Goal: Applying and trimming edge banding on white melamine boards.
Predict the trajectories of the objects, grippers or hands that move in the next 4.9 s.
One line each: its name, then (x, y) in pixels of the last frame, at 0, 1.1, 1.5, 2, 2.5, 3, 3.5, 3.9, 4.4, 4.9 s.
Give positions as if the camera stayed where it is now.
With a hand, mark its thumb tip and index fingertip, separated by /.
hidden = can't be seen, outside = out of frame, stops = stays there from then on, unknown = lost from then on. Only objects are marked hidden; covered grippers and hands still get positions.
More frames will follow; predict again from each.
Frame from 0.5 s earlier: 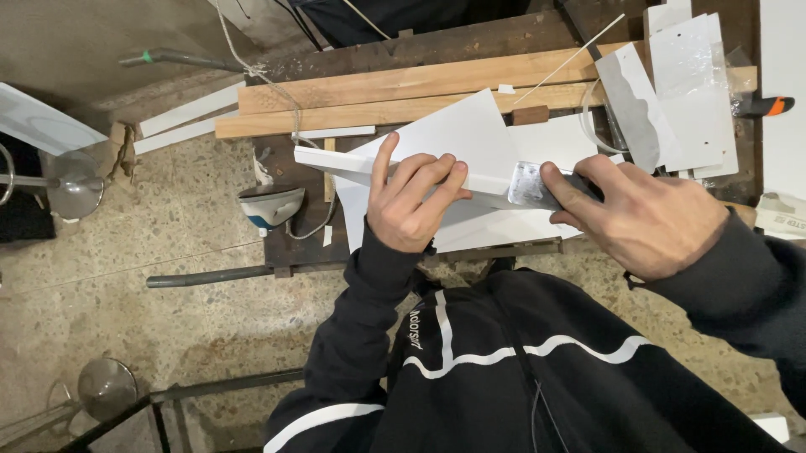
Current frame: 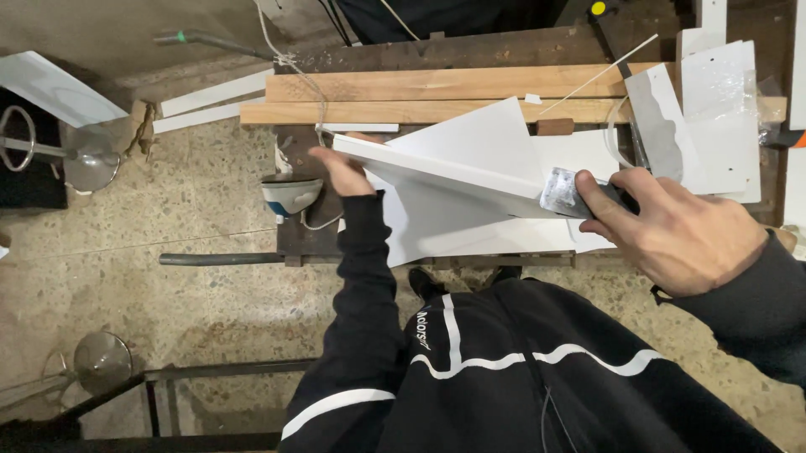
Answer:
white melamine board: (472, 191) (471, 179) (460, 174) (449, 173) (478, 177) (480, 176) (453, 188) (430, 187) (427, 184) (404, 189)
putty knife with wooden handle: (597, 199) (527, 173) (480, 161) (424, 144) (482, 46) (604, 138) (577, 150) (583, 154) stops
left hand: (306, 155)/(355, 135) (322, 149)/(338, 116) (324, 149)/(376, 126) (326, 147)/(382, 129) (331, 147)/(384, 131) (321, 140)/(358, 129) (306, 156)/(361, 155) (298, 163)/(354, 156) (296, 160)/(346, 142) (288, 188)/(311, 156)
right hand: (593, 239)/(585, 173) (508, 216)/(503, 153) (460, 202)/(456, 144) (399, 183)/(393, 131) (470, 77)/(466, 23) (592, 148)/(602, 131) (584, 150)/(589, 126) (649, 198)/(657, 184) (617, 238)/(626, 229) (595, 215)/(600, 202)

